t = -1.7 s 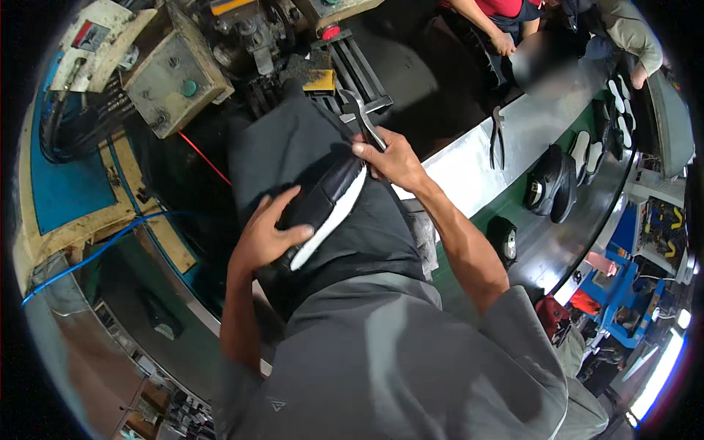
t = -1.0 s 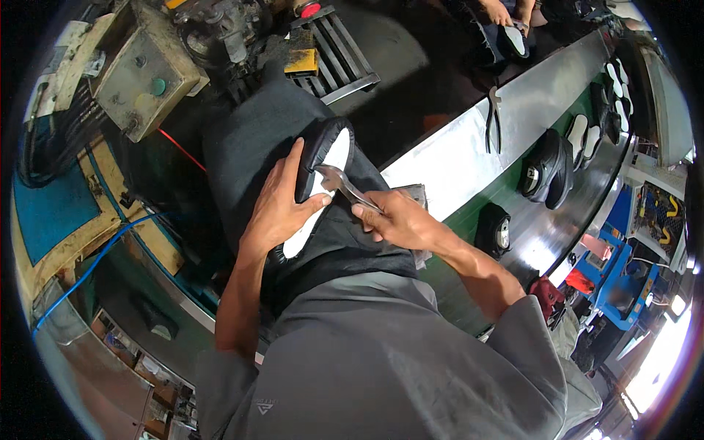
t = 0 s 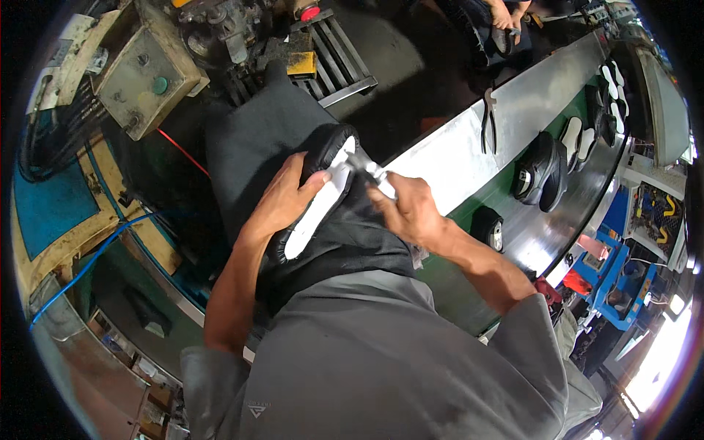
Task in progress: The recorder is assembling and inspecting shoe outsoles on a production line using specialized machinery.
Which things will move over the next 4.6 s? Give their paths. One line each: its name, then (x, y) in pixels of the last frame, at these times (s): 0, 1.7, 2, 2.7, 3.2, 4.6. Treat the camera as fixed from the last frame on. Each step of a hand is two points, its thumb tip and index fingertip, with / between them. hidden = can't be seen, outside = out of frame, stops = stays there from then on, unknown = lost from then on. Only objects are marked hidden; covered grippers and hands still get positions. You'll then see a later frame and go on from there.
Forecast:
black shoe with white insole: (319, 196) (127, 300) stops
silver lasting pliers: (372, 173) (403, 134) (445, 163) (455, 172) stops
black shoe with white insole: (487, 229) (487, 229) (487, 229) (491, 244) (493, 195) (273, 210)
left hand: (324, 176)/(301, 155) (173, 297)/(151, 293) (138, 300)/(131, 298) (211, 161)/(212, 151) (425, 177)/(419, 133) (246, 160)/(244, 132)
right hand: (367, 191)/(376, 188) (415, 128)/(415, 148) (440, 174)/(448, 175) (461, 255)/(486, 250) (462, 196)/(450, 153) (293, 174)/(283, 122)

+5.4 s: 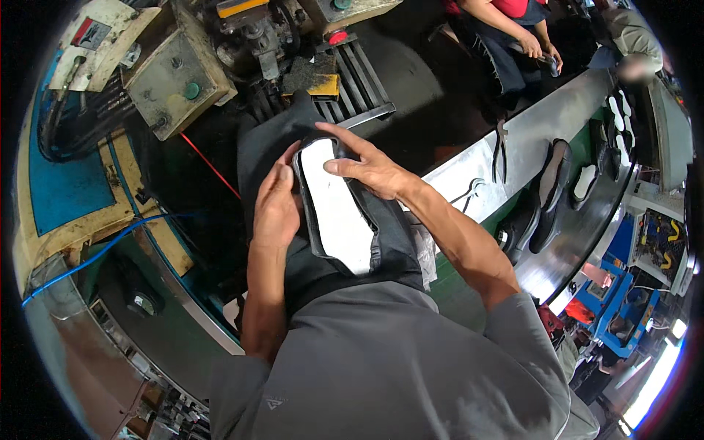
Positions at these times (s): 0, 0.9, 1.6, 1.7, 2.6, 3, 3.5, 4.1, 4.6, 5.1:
black shoe with white insole: (336, 207) (335, 187) (347, 186) (347, 187) (338, 204) (339, 199) (333, 50) outside outside outside
left hand: (289, 161)/(299, 138) (330, 231)/(319, 189) (340, 227)/(322, 183) (339, 228)/(321, 184) (349, 185)/(373, 171) (361, 175)/(361, 172) (260, 94)/(255, 82) (273, 123)/(267, 111) (272, 123)/(268, 114) (274, 119)/(273, 115)
right hand: (325, 168)/(317, 126) (357, 263)/(343, 214) (379, 186)/(385, 181) (381, 188)/(384, 182) (380, 244)/(349, 231) (385, 240)/(351, 227) (357, 171)/(337, 114) (226, 27)/outside (266, 52)/(269, 30) (224, 28)/outside

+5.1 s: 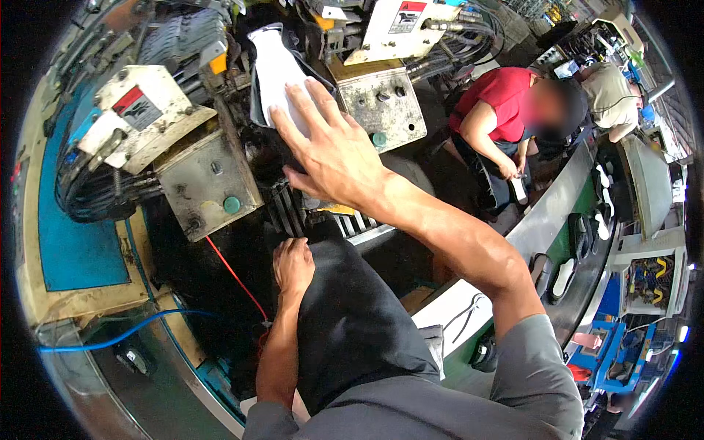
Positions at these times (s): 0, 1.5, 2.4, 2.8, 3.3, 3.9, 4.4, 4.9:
black shoe with white insole: (283, 88) (271, 23) stops
black shoe with white insole: (485, 350) hidden (510, 358) (545, 386) (408, 419) (407, 411) (412, 406) (417, 411)
left hand: (306, 246)/(304, 240) (300, 243)/(301, 238) (327, 259)/(331, 252) (430, 287)/(430, 267) (334, 307)/(330, 283) (338, 316)/(334, 284) (345, 307)/(342, 285) (344, 312)/(345, 289)
right hand: (291, 172)/(281, 112) (290, 134)/(282, 85) (487, 330)/(497, 331) (445, 369)/(440, 356) (355, 326)/(360, 287) (349, 326)/(353, 286) (347, 327)/(354, 292) (351, 328)/(356, 296)

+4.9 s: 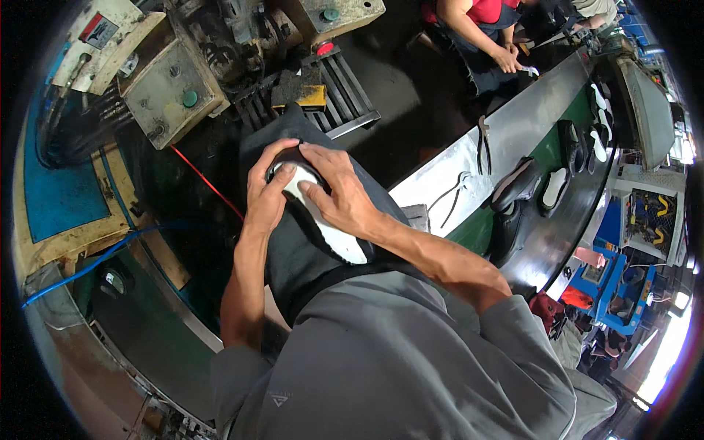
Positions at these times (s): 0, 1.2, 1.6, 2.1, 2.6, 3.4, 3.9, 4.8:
black shoe with white insole: outside outside outside outside outside outside outside (158, 187)
black shoe with white insole: (324, 211) (329, 212) (327, 218) (323, 215) (327, 213) (319, 174) (374, 88) outside
left hand: (295, 166)/(297, 143) (298, 191)/(305, 148) (297, 190)/(297, 152) (293, 192)/(288, 154) (299, 177)/(297, 143) (273, 141)/(275, 138) (207, 5)/(216, 10) (164, 227)/(207, 189)
right hand: (306, 188)/(307, 148) (332, 170)/(312, 166) (317, 189)/(323, 171) (318, 196)/(322, 186) (327, 222)/(336, 177) (349, 234)/(326, 210) (382, 164)/(373, 121) (241, 9)/outside

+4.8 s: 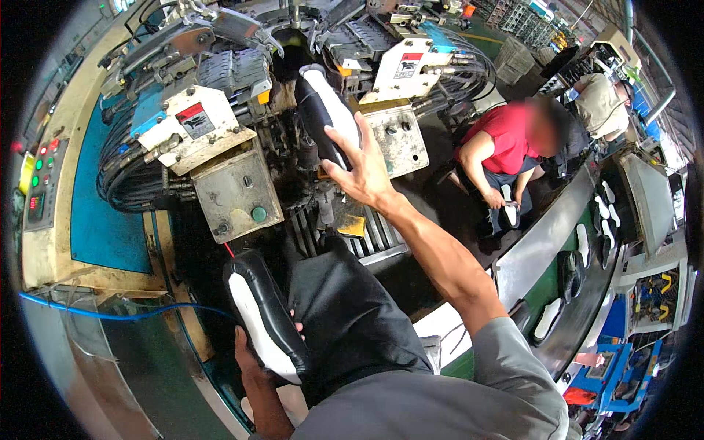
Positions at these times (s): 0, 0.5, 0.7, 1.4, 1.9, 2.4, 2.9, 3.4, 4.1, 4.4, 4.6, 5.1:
black shoe with white insole: (265, 317) (287, 325) (293, 312) (305, 278) (338, 284) (312, 319) (161, 347) (128, 328) stops
black shoe with white insole: (328, 115) (312, 118) (307, 105) hidden hidden hidden hidden hidden hidden hidden (295, 79) (295, 79)
black shoe with white insole: (519, 316) (519, 316) (519, 316) (519, 316) (519, 316) (519, 316) (519, 316) (519, 316) (510, 339) (466, 328) (413, 338) (376, 330)
left hand: (231, 325)/(270, 304) (263, 327)/(298, 314) (271, 312)/(302, 302) (289, 278)/(296, 266) (319, 302)/(324, 278) (311, 348)/(305, 316) (179, 362)/(157, 356) (258, 303)/(260, 292) (357, 293)/(355, 280) (431, 284)/(432, 257) (379, 278)/(386, 262) (333, 277)/(335, 270)
right hand: (326, 164)/(325, 128) (299, 178)/(301, 134) (293, 158)/(296, 113) (290, 157)/(302, 112) (344, 241)/(344, 227) (297, 290)/(306, 250) (349, 304)/(342, 295) (493, 359)/(497, 360) (493, 340)/(491, 342) (447, 343)/(448, 329) (406, 350)/(406, 324) (383, 364)/(379, 332)

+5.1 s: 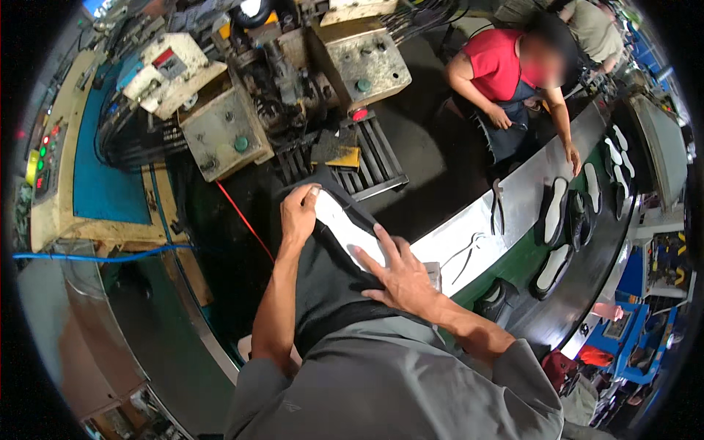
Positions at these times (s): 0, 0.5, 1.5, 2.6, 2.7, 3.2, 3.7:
black shoe with white insole: (252, 9) (252, 9) (285, 48) (222, 220) (230, 229) (259, 199) (277, 162)
black shoe with white insole: (350, 231) (373, 241) (393, 158) (272, 32) (270, 34) (264, 18) (253, 1)
left hand: (318, 190)/(320, 184) (338, 189)/(344, 180) (258, 65)/(266, 62) (209, 227)/(228, 198) (214, 228)/(230, 200) (246, 233)/(258, 210) (265, 204)/(273, 188)
right hand: (372, 286)/(364, 243) (359, 196)/(358, 190) (396, 240)/(394, 203) (273, 91)/(263, 58) (272, 91)/(264, 59) (263, 65)/(259, 32) (247, 28)/(247, 5)

